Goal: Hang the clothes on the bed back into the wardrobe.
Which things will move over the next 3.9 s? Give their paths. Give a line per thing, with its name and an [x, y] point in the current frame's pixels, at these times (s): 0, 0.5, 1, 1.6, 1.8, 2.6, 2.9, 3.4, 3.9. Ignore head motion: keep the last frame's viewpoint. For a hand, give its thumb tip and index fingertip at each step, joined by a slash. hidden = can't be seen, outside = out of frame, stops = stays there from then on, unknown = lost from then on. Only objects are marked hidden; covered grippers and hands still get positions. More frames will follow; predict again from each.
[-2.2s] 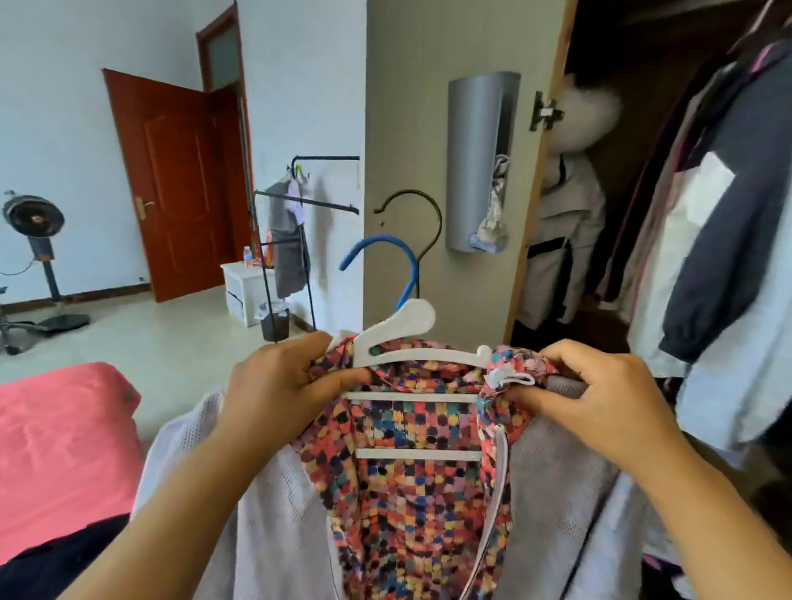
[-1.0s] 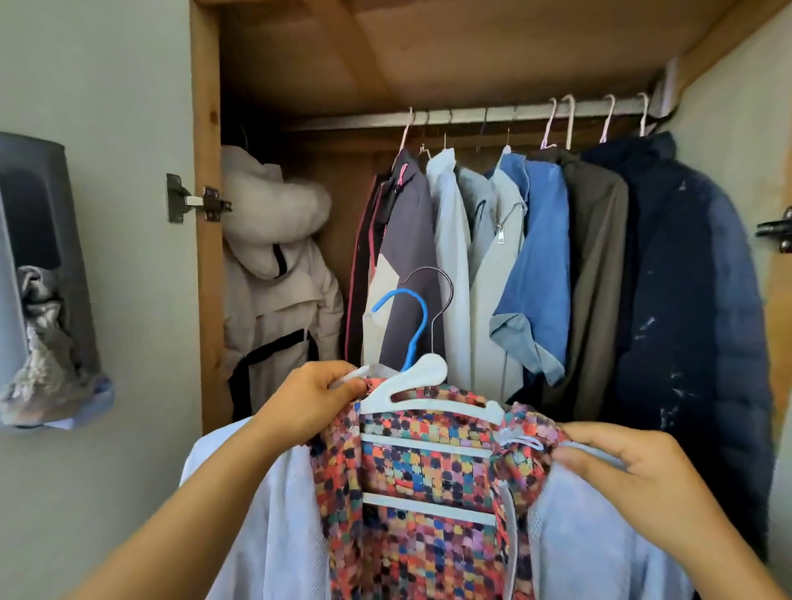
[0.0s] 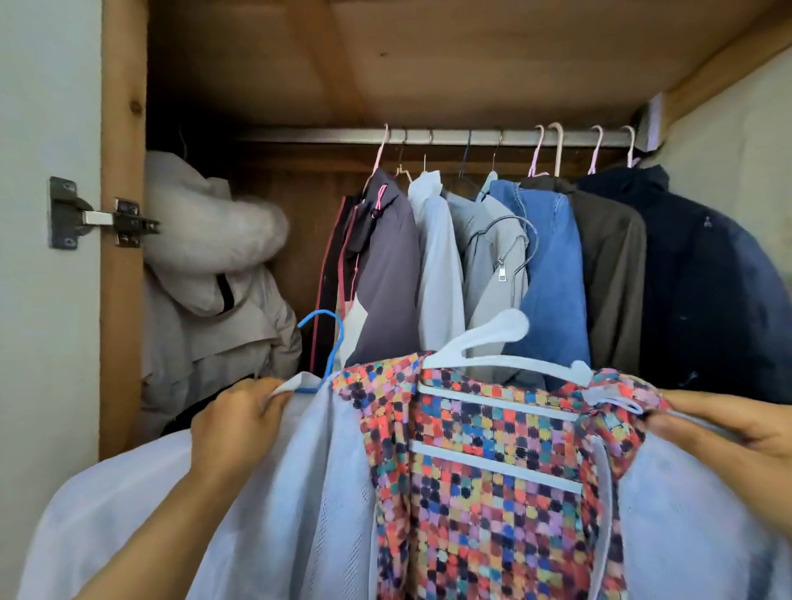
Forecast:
light mesh jacket with colorful lining on white hanger: hidden hidden hidden outside outside [434, 437] [420, 337] [411, 290] [378, 271]
white shirt on blue hanger: hidden hidden hidden outside outside outside [278, 446] [321, 355] [296, 330]

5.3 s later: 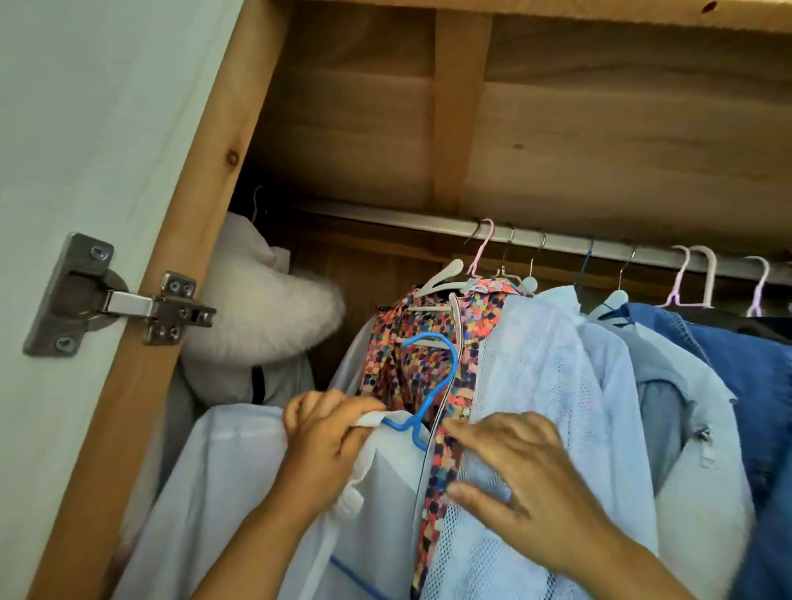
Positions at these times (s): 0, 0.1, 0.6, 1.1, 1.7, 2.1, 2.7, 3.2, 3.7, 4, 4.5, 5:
white shirt on blue hanger: [340, 526] [347, 535] [400, 566] outside outside outside outside outside outside outside [498, 474] [448, 418]
left hand: [366, 420]/[380, 400] [361, 416]/[373, 393] [356, 402]/[364, 383] [462, 399]/[471, 394] [455, 419]/[454, 394] [580, 483]/[560, 443] [437, 427]/[454, 398] [447, 459]/[444, 433] [378, 422]/[377, 430] [386, 404]/[368, 373] [386, 368]/[371, 352] [370, 366]/[358, 348]
right hand: [446, 479]/[441, 420] [457, 527]/[457, 432] outside/[604, 544] outside outside outside outside [783, 575]/outside outside/[790, 594] [733, 486]/[726, 504] [564, 296]/[564, 319] [524, 272]/[516, 290]

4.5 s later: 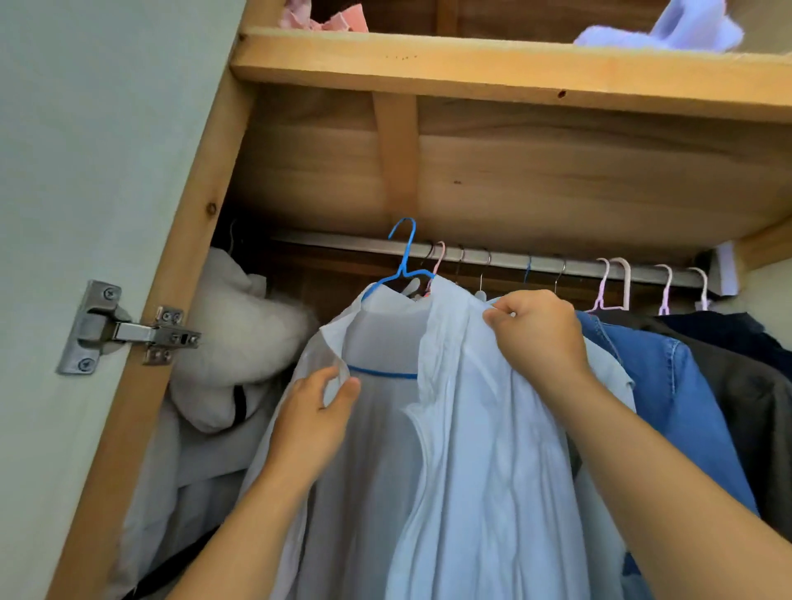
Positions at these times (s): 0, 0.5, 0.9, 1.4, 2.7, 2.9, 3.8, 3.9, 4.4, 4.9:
light mesh jacket with colorful lining on white hanger: [463, 359] [463, 359] [463, 359] [463, 359] [463, 359] [463, 359] [429, 393] [430, 398] [436, 406] [436, 406]
white shirt on blue hanger: [427, 445] [393, 409] [385, 417] [359, 418] [370, 422] stops
left hand: [350, 375]/[338, 363] [338, 376]/[328, 361] [348, 383]/[342, 370] [336, 385]/[335, 374] [338, 401]/[338, 392] [335, 396]/[334, 384] [335, 381]/[334, 368] [339, 382]/[338, 369] [347, 468]/[343, 447] unknown
right hand: [491, 307]/[490, 326] [464, 289]/[459, 304] [450, 303]/[446, 315] [433, 315]/[425, 327] [444, 312]/[429, 330] [422, 318]/[412, 317] [411, 320]/[415, 316] [417, 319]/[426, 312] [416, 471]/[432, 435] unknown

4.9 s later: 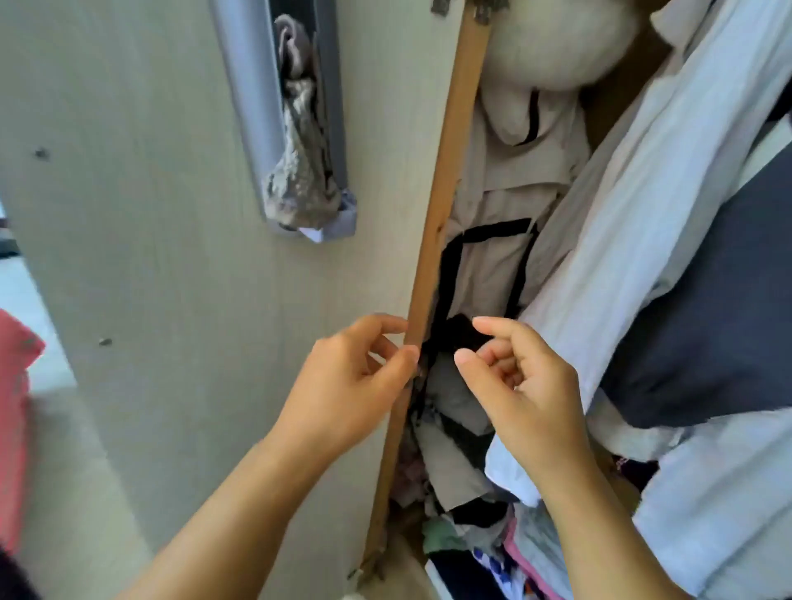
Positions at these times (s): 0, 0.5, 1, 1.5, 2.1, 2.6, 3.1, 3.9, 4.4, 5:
left hand: [411, 343]/[413, 326] [47, 573]/[52, 535] outside unknown
right hand: [460, 354]/[464, 323] [119, 582]/[137, 517] outside unknown

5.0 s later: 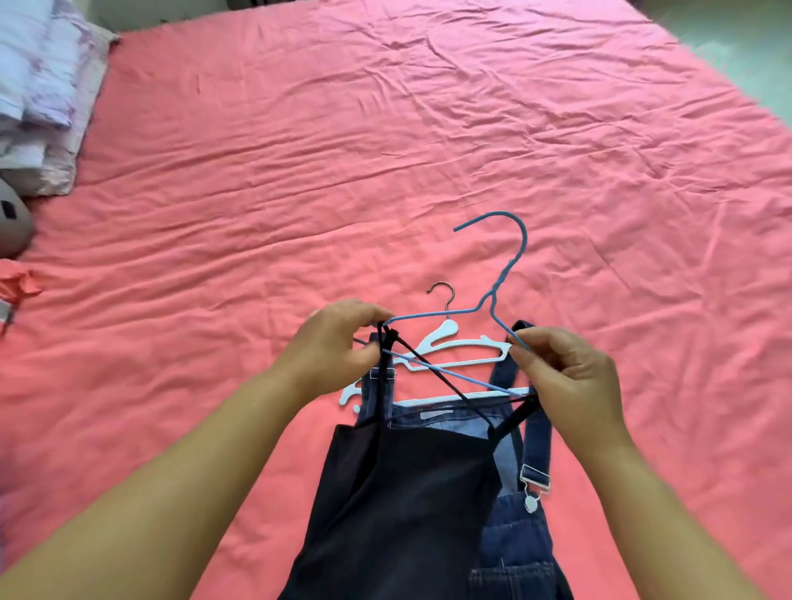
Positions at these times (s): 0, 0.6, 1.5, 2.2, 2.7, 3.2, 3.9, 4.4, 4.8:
black camisole on light blue wire hanger: [402, 507] [393, 540] outside hidden hidden hidden hidden hidden hidden
left hand: [380, 341]/[395, 321] [421, 345]/[411, 354] outside unknown
right hand: [506, 349]/[505, 341] [501, 381]/[506, 377] [77, 444]/[26, 477] unknown

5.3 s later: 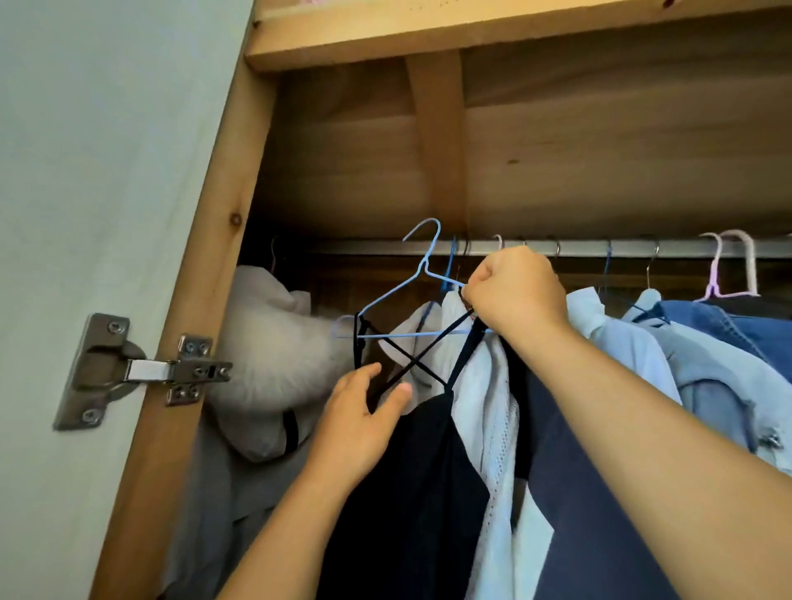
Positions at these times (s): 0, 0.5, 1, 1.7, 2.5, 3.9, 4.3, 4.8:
black camisole on light blue wire hanger: [408, 495] [421, 432] [423, 413] [429, 419] [410, 441] hidden hidden hidden
left hand: [403, 380]/[381, 351] [429, 351]/[401, 329] [433, 346]/[407, 327] [430, 357]/[405, 335] [421, 381]/[398, 354] unknown
right hand: [485, 286]/[474, 289] [477, 283]/[475, 278] [484, 280]/[467, 278] [482, 310]/[473, 295] [455, 306]/[448, 297] unknown

